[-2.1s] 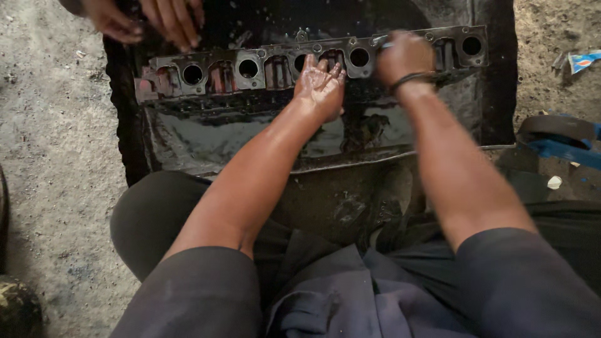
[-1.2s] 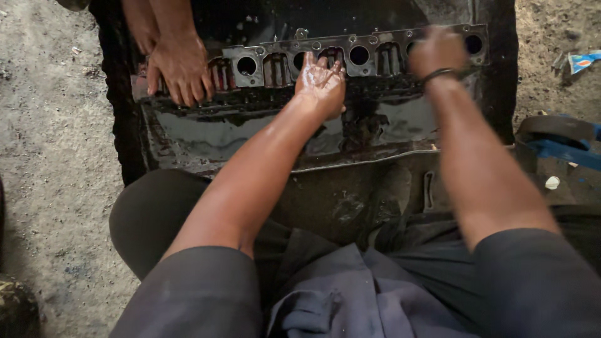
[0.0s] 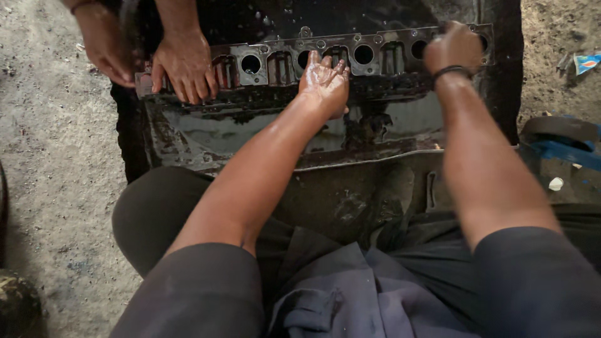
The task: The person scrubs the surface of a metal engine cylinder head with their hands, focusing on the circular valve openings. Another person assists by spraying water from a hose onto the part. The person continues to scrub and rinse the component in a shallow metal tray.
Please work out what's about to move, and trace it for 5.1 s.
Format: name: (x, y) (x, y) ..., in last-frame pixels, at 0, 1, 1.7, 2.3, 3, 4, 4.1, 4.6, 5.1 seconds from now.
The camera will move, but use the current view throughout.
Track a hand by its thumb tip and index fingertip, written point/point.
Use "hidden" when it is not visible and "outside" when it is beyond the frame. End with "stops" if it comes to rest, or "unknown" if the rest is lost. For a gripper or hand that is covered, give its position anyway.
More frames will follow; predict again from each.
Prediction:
small dark scrubbing pad: (441, 30) (359, 49) (355, 45) (344, 41) (331, 44) (434, 28) (392, 33) (453, 26) (403, 32)
left hand: (349, 106)/(344, 65) (346, 114)/(344, 66) (347, 111)/(344, 67) (342, 116)/(343, 75) (341, 103)/(345, 74) (340, 93)/(343, 71) (340, 95)/(345, 69) (341, 92)/(345, 71) (338, 113)/(342, 71)
right hand: (440, 37)/(442, 32) (373, 55)/(369, 45) (370, 52)/(368, 48) (354, 47)/(354, 42) (340, 46)/(337, 34) (433, 33)/(439, 32) (395, 38)/(397, 26) (448, 30)/(454, 30) (408, 40)/(407, 27)

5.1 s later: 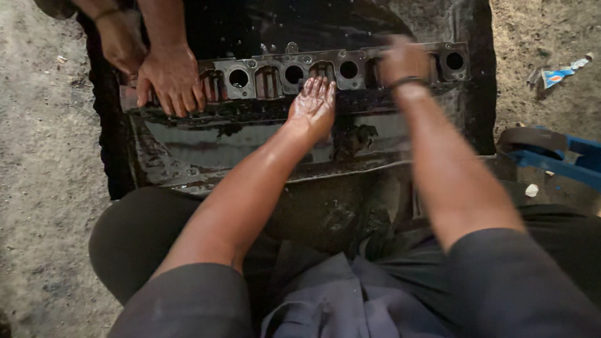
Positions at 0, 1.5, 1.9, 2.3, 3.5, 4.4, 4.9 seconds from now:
small dark scrubbing pad: (386, 45) (387, 59) (392, 56) (462, 45) (419, 53) stops
left hand: (326, 121)/(329, 81) (325, 116)/(329, 83) (327, 102)/(329, 80) (327, 106)/(328, 85) (327, 124)/(331, 84) (328, 131)/(331, 82) (330, 133)/(330, 82)
right hand: (391, 53)/(390, 41) (391, 60)/(388, 56) (396, 64)/(397, 50) (461, 47)/(465, 42) (423, 55)/(427, 50) (418, 56)/(422, 53) (418, 55)/(422, 50)

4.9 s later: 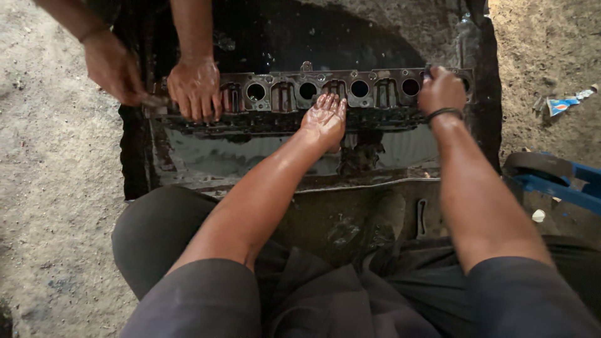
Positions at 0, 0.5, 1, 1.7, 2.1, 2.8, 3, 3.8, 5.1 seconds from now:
small dark scrubbing pad: (427, 73) (460, 78) (443, 82) (448, 80) (448, 83) (383, 82) (371, 88) (428, 78) (369, 102)
right hand: (428, 77)/(432, 73) (456, 79)/(462, 77) (442, 83)/(449, 74) (443, 84)/(451, 79) (443, 86)/(448, 84) (385, 88)/(387, 79) (378, 92)/(376, 85) (422, 81)/(425, 79) (366, 112)/(370, 101)

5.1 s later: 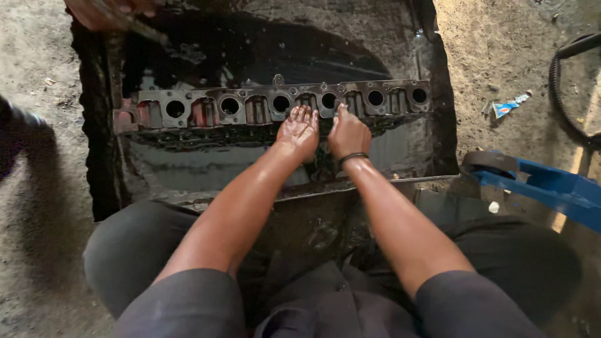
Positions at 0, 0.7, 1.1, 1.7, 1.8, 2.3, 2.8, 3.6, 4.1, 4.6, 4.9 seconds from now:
small dark scrubbing pad: (339, 106) (334, 86) (339, 104) (321, 107) (318, 91) (317, 87) (311, 91) (310, 79) (310, 79) (318, 79) (287, 81)
left hand: (310, 148)/(313, 109) (312, 133)/(313, 108) (310, 140)/(311, 108) (310, 140)/(311, 110) (310, 134)/(311, 107) (313, 128)/(313, 106) (312, 135)/(311, 109) (312, 133)/(313, 106) (312, 138)/(313, 113) (312, 131)/(312, 106) (309, 153)/(315, 124)
right hand: (337, 115)/(339, 105) (338, 88)/(337, 83) (339, 108)/(340, 103) (323, 113)/(321, 105) (320, 98)/(317, 92) (322, 90)/(318, 88) (312, 94)/(313, 87) (313, 83)/(314, 75) (313, 85)/(312, 75) (320, 84)/(321, 74) (293, 89)/(294, 77)

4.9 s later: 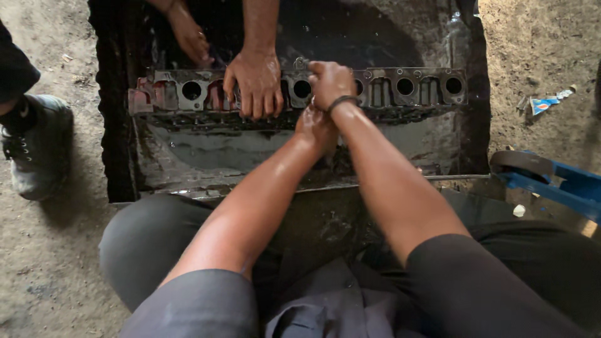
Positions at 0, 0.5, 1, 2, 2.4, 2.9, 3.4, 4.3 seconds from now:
small dark scrubbing pad: (309, 68) (308, 66) (315, 63) (363, 67) (417, 68) (390, 64) (398, 65) (412, 84)
left hand: (328, 145)/(335, 114) (330, 134)/(335, 101) (334, 132)/(343, 107) (330, 120)/(334, 93) (328, 130)/(333, 93) (330, 131)/(335, 92) (328, 130)/(332, 93) (326, 136)/(331, 95)
right hand: (315, 76)/(316, 63) (313, 75)/(314, 62) (318, 70)/(319, 57) (365, 67)/(368, 58) (420, 71)/(421, 61) (393, 69)/(394, 63) (407, 68)/(407, 61) (411, 87)/(411, 80)

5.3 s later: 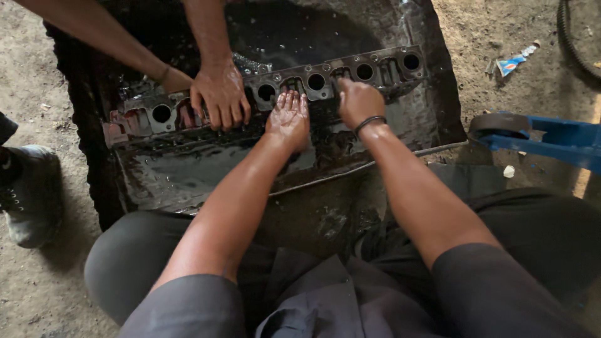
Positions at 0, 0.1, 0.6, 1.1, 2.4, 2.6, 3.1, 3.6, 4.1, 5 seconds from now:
left hand: (303, 123)/(299, 92) (302, 131)/(300, 95) (304, 124)/(301, 91) (301, 116)/(300, 97) (302, 113)/(302, 94) (299, 132)/(299, 100) (300, 128)/(299, 94) (303, 116)/(301, 90) (303, 111)/(301, 96) (301, 131)/(298, 97)
right hand: (345, 91)/(344, 83) (343, 91)/(343, 88) (345, 89)/(346, 86) (344, 91)/(347, 88) (344, 85)/(347, 84) (343, 89)/(347, 89) (345, 85)/(345, 83) (345, 73)/(348, 77) (344, 94)/(347, 91) (345, 94)/(350, 89)

